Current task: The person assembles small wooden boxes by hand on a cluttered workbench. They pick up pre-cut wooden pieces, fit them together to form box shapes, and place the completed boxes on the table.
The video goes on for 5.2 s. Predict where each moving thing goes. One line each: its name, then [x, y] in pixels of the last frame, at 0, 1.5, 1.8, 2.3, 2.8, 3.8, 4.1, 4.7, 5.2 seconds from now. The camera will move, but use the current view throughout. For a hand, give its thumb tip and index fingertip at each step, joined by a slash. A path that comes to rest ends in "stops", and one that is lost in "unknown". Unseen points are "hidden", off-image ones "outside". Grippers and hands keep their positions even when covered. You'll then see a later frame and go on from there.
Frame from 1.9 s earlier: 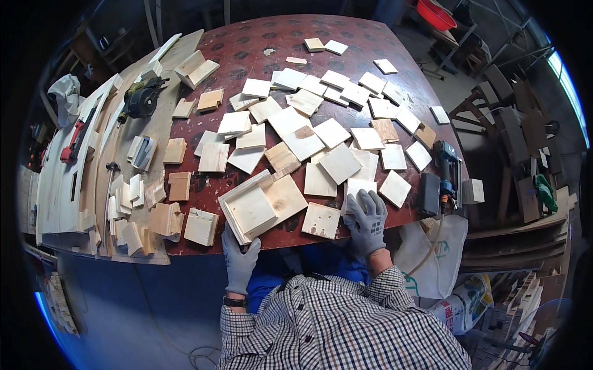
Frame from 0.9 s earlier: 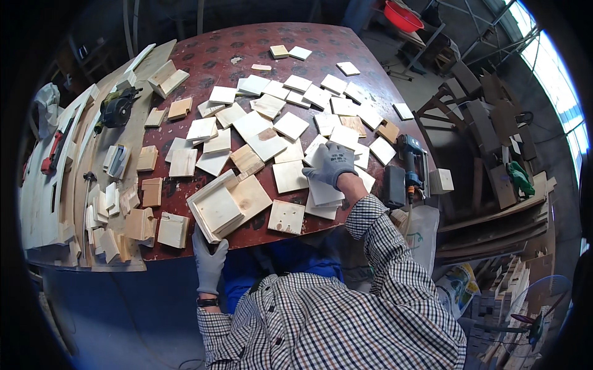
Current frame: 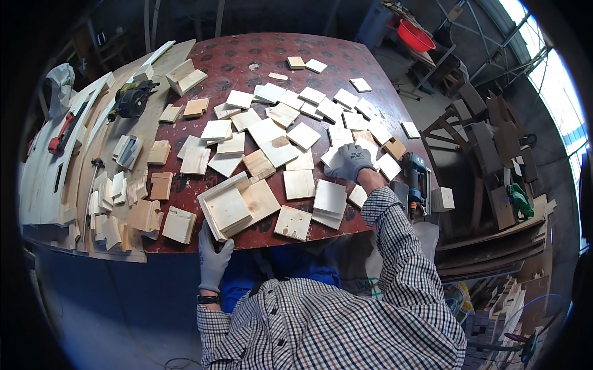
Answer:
pale wooden tile: [333, 158] [311, 168] [311, 160] [295, 177] [295, 181] [291, 176] [282, 175] [239, 197] [302, 162]
right hand: [328, 174]/[341, 153] [314, 192]/[316, 137] [307, 182]/[320, 138] [300, 195]/[297, 155] [307, 196]/[293, 161] [293, 193]/[307, 160] [288, 190]/[299, 154] [256, 221]/[250, 166] [304, 175]/[318, 144]

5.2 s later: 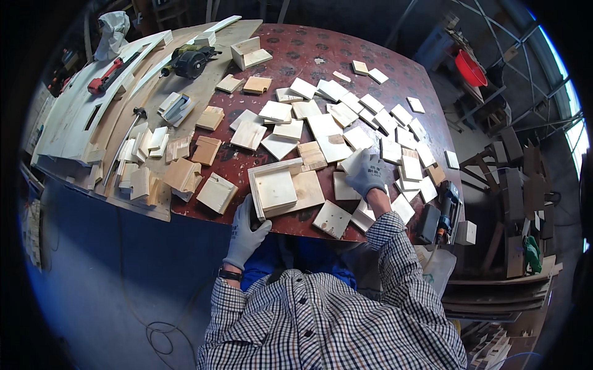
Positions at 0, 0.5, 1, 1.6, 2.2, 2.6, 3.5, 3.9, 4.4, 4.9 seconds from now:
partly assembled wooden box: [283, 189] [284, 190] [287, 191] [287, 191] [287, 192] [288, 191] [282, 191] [275, 189] [267, 187] [270, 188]
pale wooden tile: [353, 163] [371, 158] stops
pinkish grained wooden square: [248, 135] [248, 135] [244, 137] [242, 166] stops
cream wooden square: [289, 129] [289, 129] [289, 129] [289, 129] [278, 142] [273, 131] [386, 152] [385, 163] stops
left hand: [270, 224]/[249, 195] [270, 226]/[249, 197] [276, 228]/[256, 199] [278, 229]/[258, 201] [276, 229]/[258, 201] [276, 230]/[257, 202] [266, 225]/[249, 199] [261, 223]/[245, 201] [254, 222]/[236, 200] [256, 223]/[238, 201]
right hand: [348, 176]/[367, 150] [321, 147]/[321, 131] [255, 154]/[257, 125] [266, 123]/[266, 121] [295, 159]/[274, 133] [281, 153]/[261, 125] [374, 165]/[390, 143] [348, 215]/[350, 212] [399, 220]/[413, 212] [393, 213]/[403, 204]

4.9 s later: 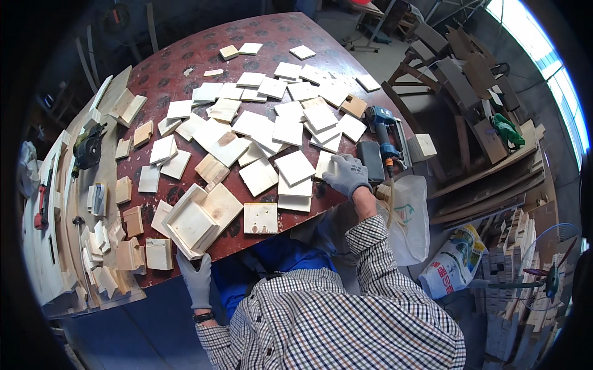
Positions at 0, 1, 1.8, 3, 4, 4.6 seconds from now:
pale square wooden panel: [327, 166] [335, 186] [323, 167] [242, 186] [214, 204] [193, 215]
left hand: [207, 257]/[183, 246] [208, 256]/[187, 247] [209, 257]/[185, 245] [213, 254]/[186, 240] [209, 238]/[186, 233] [209, 238]/[187, 234]
right hand: [327, 171]/[335, 157] [325, 162]/[332, 133] [308, 184]/[328, 154] [255, 212]/[229, 170] [200, 220]/[213, 208] [193, 215]/[199, 200]

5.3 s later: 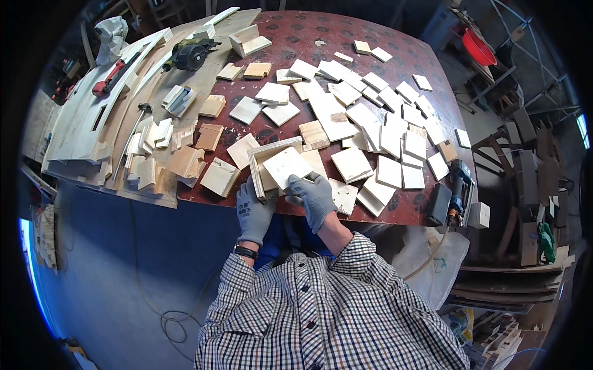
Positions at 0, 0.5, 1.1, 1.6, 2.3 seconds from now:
pale square wooden panel: [287, 168] [281, 170] [276, 169] [275, 168] [271, 166]
left hand: [275, 192]/[257, 179] [274, 194]/[256, 177] [279, 191]/[252, 172] [273, 185]/[257, 177] [274, 183]/[248, 166]
right hand: [292, 174]/[294, 175] [283, 186]/[300, 199] [288, 187]/[298, 161] [286, 182]/[296, 161] [285, 173]/[293, 158]

